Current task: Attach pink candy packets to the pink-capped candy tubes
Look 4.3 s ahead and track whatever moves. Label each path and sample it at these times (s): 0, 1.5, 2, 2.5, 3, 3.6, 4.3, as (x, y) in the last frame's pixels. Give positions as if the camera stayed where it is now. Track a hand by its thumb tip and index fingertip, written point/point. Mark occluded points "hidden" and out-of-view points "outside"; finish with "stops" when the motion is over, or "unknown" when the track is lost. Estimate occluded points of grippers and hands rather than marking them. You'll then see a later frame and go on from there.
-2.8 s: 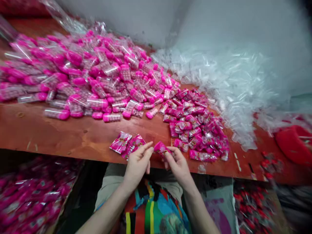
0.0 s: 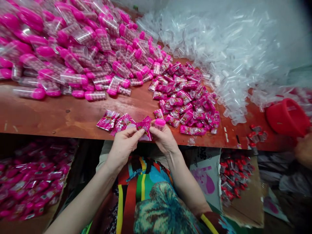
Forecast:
pink-capped candy tube: (160, 124) (149, 130) (148, 135) (146, 137) (146, 136) (145, 135) (143, 135)
pink printed candy packet: (143, 126) (130, 126) (134, 130) (135, 131) (134, 127) (138, 123) (137, 125)
left hand: (146, 131)/(140, 139) (131, 123)/(125, 133) (133, 124)/(128, 134) (135, 125)/(132, 135) (143, 129)/(139, 138) (145, 132)/(145, 140) (143, 133)/(141, 142)
right hand: (150, 128)/(152, 124) (150, 136)/(147, 130) (142, 139)/(149, 126) (140, 141)/(147, 127) (142, 142)/(145, 127) (145, 140)/(145, 125) (144, 140)/(145, 126)

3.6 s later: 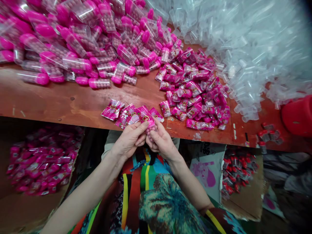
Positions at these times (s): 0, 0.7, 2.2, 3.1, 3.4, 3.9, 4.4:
pink-capped candy tube: (152, 127) (149, 126) (147, 126) (149, 128) stops
pink printed candy packet: (144, 114) (143, 116) (139, 117) (141, 119) (138, 121) (139, 124) (143, 121)
left hand: (151, 123)/(150, 132) (148, 124)/(146, 134) (147, 122)/(144, 131) (149, 125)/(146, 132) (146, 126)/(146, 133) (150, 130)/(151, 130) (152, 127)/(147, 135)
right hand: (150, 131)/(150, 117) (150, 132)/(150, 118) (145, 133)/(149, 119) (146, 137)/(150, 119) (144, 138)/(149, 119) (144, 139)/(147, 122) (145, 137)/(149, 121)

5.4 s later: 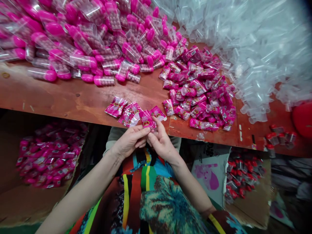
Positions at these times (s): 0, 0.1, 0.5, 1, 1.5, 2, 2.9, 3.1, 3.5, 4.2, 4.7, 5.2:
pink-capped candy tube: (151, 125) (148, 124) (149, 125) (148, 123) (147, 120) (180, 102) hidden hidden hidden hidden hidden hidden
pink printed candy packet: (147, 120) (144, 118) (145, 121) (147, 120) (146, 119) (180, 100) hidden hidden hidden hidden hidden hidden
pink-capped candy tube: (122, 72) (122, 72) (122, 72) (122, 72) (122, 72) (122, 72) (122, 72) (122, 72) (122, 72) (120, 76) (132, 105) (144, 114)
pink printed candy packet: hidden hidden hidden hidden hidden hidden (145, 105) (134, 103) (130, 98) (92, 89) (112, 94) (132, 101)
left hand: (151, 129)/(150, 136) (151, 125)/(150, 133) (151, 127)/(152, 134) (154, 129)/(149, 136) (152, 123)/(148, 131) (150, 126)/(150, 127) (148, 112)/(141, 120) (136, 108)/(128, 120) (135, 100)/(128, 112) (97, 94)/(96, 103) (114, 97)/(114, 107) (139, 107)/(139, 118)
right hand: (149, 134)/(152, 116) (146, 135)/(151, 116) (146, 136)/(151, 117) (147, 135)/(150, 118) (149, 130)/(153, 116) (174, 114)/(187, 100) (150, 108)/(152, 101) (149, 105)/(151, 96) (136, 101)/(138, 95) (118, 77)/(114, 73) (125, 103)/(130, 98) (142, 114)/(144, 103)

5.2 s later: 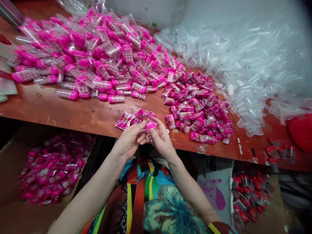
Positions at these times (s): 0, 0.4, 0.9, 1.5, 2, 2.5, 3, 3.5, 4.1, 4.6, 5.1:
pink printed candy packet: (143, 117) (150, 120) (150, 119) (147, 122) (150, 127) hidden hidden hidden hidden hidden hidden
pink printed candy packet: (153, 118) (153, 118) (153, 118) (153, 118) (153, 118) (153, 118) (147, 116) (145, 114) (124, 101) (125, 96) (143, 116)
pink-capped candy tube: (151, 89) (151, 89) (151, 89) (151, 89) (151, 89) (151, 89) (151, 89) (151, 89) (151, 89) (153, 102) (155, 117)
left hand: (148, 122)/(147, 132) (154, 127)/(153, 136) (152, 125)/(152, 132) (154, 129)/(153, 136) (160, 136)/(155, 142) (147, 128)/(149, 132) (151, 119)/(148, 124) (148, 115)/(144, 121) (127, 104)/(121, 112) (126, 102)/(125, 105) (143, 118)/(143, 118)

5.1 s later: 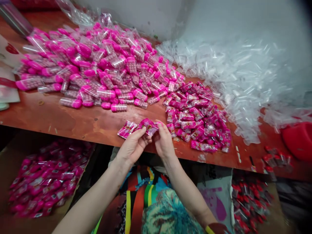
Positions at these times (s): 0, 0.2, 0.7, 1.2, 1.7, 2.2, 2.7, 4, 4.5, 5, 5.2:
pink printed candy packet: (148, 127) (147, 127) (148, 132) (152, 132) (153, 132) (151, 127) (147, 130) (170, 125) (163, 117) stops
pink-capped candy tube: (158, 126) (166, 138) (162, 136) (161, 140) (161, 143) (157, 141) (155, 139) (170, 127) (163, 117) stops
left hand: (147, 128)/(147, 128) (145, 129)/(145, 131) (150, 130)/(150, 133) (154, 131)/(154, 138) (162, 139)/(159, 147) (159, 138)/(158, 143) (156, 134)/(156, 142) (156, 141)/(158, 148) (145, 136)/(147, 142) stops
right hand: (160, 124)/(158, 122) (171, 130)/(168, 128) (163, 141)/(166, 135) (162, 145)/(162, 138) (157, 148)/(161, 135) (160, 147)/(159, 138) (157, 147)/(160, 137) (172, 136)/(176, 129) (149, 130)/(149, 133) (151, 129)/(150, 131) (146, 130)/(149, 129)

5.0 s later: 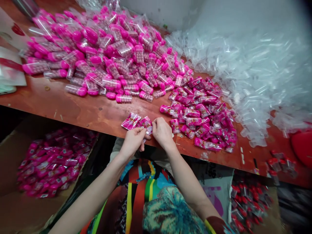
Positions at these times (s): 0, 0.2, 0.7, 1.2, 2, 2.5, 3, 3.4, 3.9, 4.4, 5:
pink-capped candy tube: (146, 96) (146, 96) (146, 96) (146, 96) (143, 95) (152, 111) (160, 124) (160, 127) (160, 130) (162, 127) hidden
pink printed candy packet: (146, 125) (145, 125) (154, 124) (151, 123) (130, 107) (131, 109) (150, 114) (158, 114) (157, 117) (163, 124) hidden
left hand: (148, 129)/(149, 134) (148, 129)/(149, 134) (151, 128)/(148, 130) (156, 127)/(151, 132) (131, 109)/(125, 115) (132, 112)/(128, 114) (151, 115)/(150, 120) (162, 119)/(162, 127) (164, 126)/(162, 135) (170, 134)/(167, 143) (148, 129)/(149, 129)
right hand: (154, 122)/(153, 125) (149, 123)/(152, 122) (156, 121)/(156, 123) (156, 127)/(159, 122) (146, 96)/(145, 96) (151, 112)/(151, 109) (157, 128)/(159, 123) (160, 131)/(160, 128) (164, 132)/(163, 122) (168, 132)/(165, 129) (150, 125)/(151, 125)

